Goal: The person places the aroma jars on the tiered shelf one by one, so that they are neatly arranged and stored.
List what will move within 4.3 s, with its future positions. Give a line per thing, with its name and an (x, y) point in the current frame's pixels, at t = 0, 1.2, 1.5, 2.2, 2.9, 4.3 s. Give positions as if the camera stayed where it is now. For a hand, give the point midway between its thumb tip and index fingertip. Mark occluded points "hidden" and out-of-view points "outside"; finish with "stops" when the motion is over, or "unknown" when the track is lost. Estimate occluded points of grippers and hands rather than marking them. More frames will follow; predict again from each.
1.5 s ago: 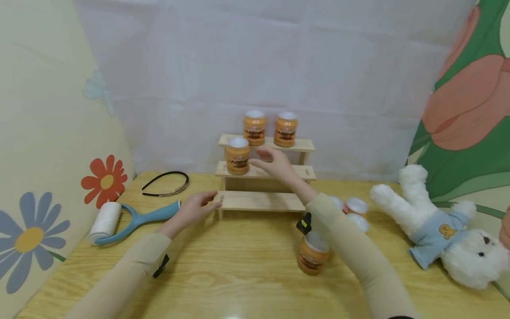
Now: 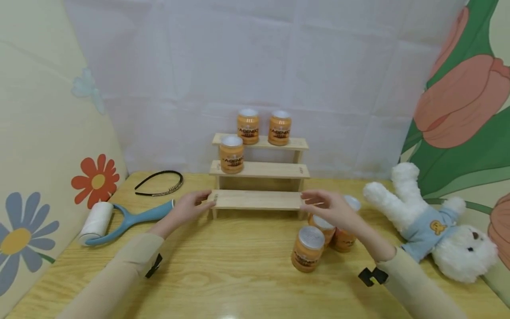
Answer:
orange aroma jar with white lid: (308, 249) (299, 248) (298, 248) (297, 248) (299, 253) (295, 199)
right hand: (283, 199) (282, 232) (280, 231) (278, 235) (280, 243) (281, 183)

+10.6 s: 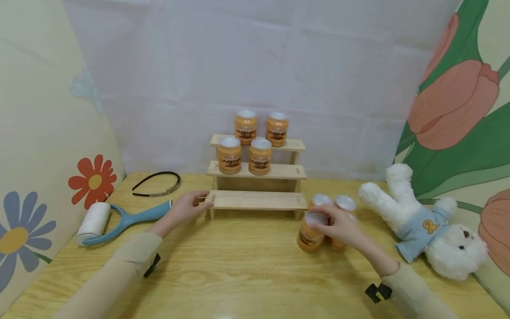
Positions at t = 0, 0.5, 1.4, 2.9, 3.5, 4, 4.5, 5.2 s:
orange aroma jar with white lid: (312, 231) (308, 232) (306, 235) (311, 206) (303, 179) (296, 167) (291, 163) (288, 159)
right hand: (292, 217) (289, 216) (289, 224) (294, 193) (287, 167) (281, 154) (275, 150) (272, 149)

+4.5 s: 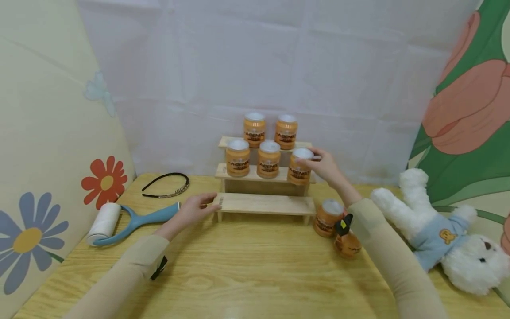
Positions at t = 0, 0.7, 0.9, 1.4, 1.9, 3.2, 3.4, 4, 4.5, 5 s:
right hand: (284, 153) (281, 151) (280, 151) (280, 151) (281, 152) (315, 181) (321, 189) (329, 214) (333, 221) (323, 222)

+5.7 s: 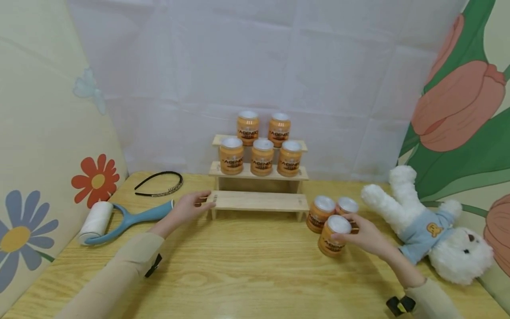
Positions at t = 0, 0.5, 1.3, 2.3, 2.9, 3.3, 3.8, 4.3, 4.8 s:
orange aroma jar with white lid: (334, 236) (329, 234) (300, 218) (259, 202) (239, 198) (234, 191) (231, 188) stops
right hand: (318, 224) (313, 220) (283, 206) (241, 190) (221, 186) (217, 181) (215, 178) stops

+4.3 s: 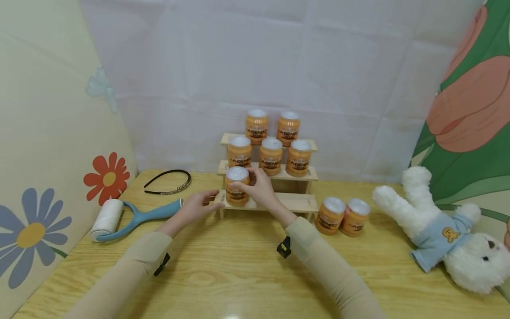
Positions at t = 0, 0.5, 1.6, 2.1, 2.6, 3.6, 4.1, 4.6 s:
orange aroma jar with white lid: (355, 217) (355, 217) (355, 217) (355, 217) (355, 217) (355, 220) (356, 222) (346, 236)
right hand: (222, 176) (222, 177) (262, 184) (296, 190) (320, 194) (336, 201) (336, 209) (327, 223)

